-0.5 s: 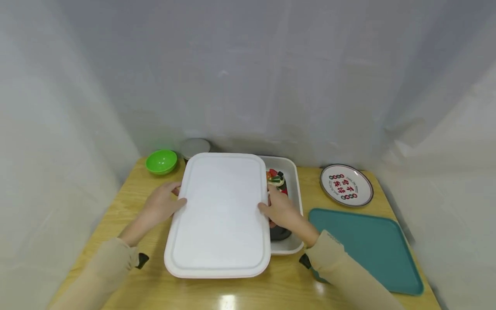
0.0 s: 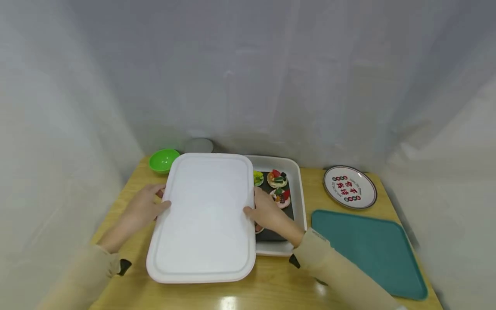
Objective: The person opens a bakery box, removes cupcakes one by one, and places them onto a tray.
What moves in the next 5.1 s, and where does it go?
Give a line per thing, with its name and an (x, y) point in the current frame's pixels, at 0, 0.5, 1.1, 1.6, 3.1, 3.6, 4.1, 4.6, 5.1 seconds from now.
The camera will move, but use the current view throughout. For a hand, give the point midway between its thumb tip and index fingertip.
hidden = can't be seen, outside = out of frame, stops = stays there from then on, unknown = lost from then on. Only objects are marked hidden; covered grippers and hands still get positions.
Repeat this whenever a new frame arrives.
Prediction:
white rectangular box lid: (205, 214) (186, 216) (170, 220) (159, 225) (153, 235) stops
left hand: (166, 192) (147, 194) (129, 199) (119, 204) (113, 215) (114, 218) (115, 219) (115, 221) (124, 208)
right hand: (242, 195) (226, 193) (206, 201) (197, 208) (183, 220) (182, 223) (181, 224) (182, 225) (190, 208)

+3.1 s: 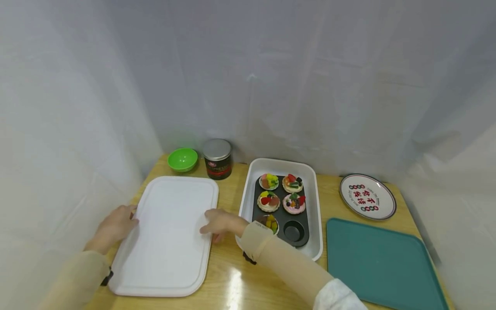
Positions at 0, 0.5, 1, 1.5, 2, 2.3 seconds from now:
left hand: (133, 211) (133, 214) (134, 214) (134, 217) (143, 204) (174, 190)
right hand: (199, 219) (197, 222) (197, 223) (198, 224) (206, 208) (227, 188)

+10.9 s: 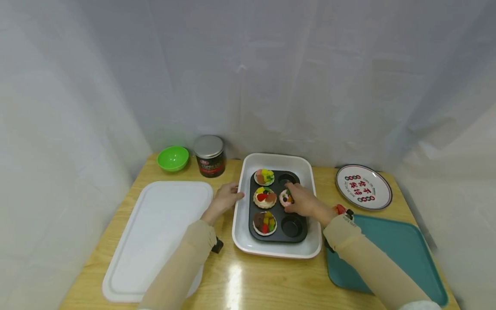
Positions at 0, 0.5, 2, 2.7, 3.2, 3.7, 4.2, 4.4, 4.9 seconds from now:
pink frosted cupcake with berries: (289, 198) (290, 198) (291, 192) (313, 180) (337, 181) (360, 191) (373, 204) (375, 208) (374, 215)
right hand: (277, 194) (277, 196) (279, 190) (300, 177) (323, 178) (345, 187) (358, 201) (359, 205) (358, 211)

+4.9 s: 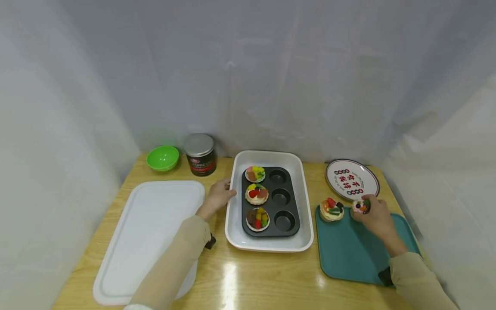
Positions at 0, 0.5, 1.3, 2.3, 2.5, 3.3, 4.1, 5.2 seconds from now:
right hand: (348, 205) (348, 208) (343, 177) (262, 188) (254, 194) (245, 216) (246, 219) (247, 219)

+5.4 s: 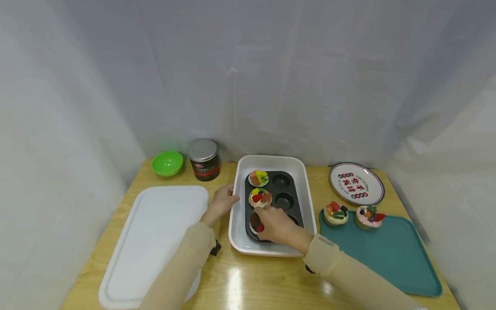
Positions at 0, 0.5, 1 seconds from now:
chocolate-topped fruit cupcake: (260, 223) (259, 219) (264, 204)
right hand: (249, 222) (248, 216) (254, 203)

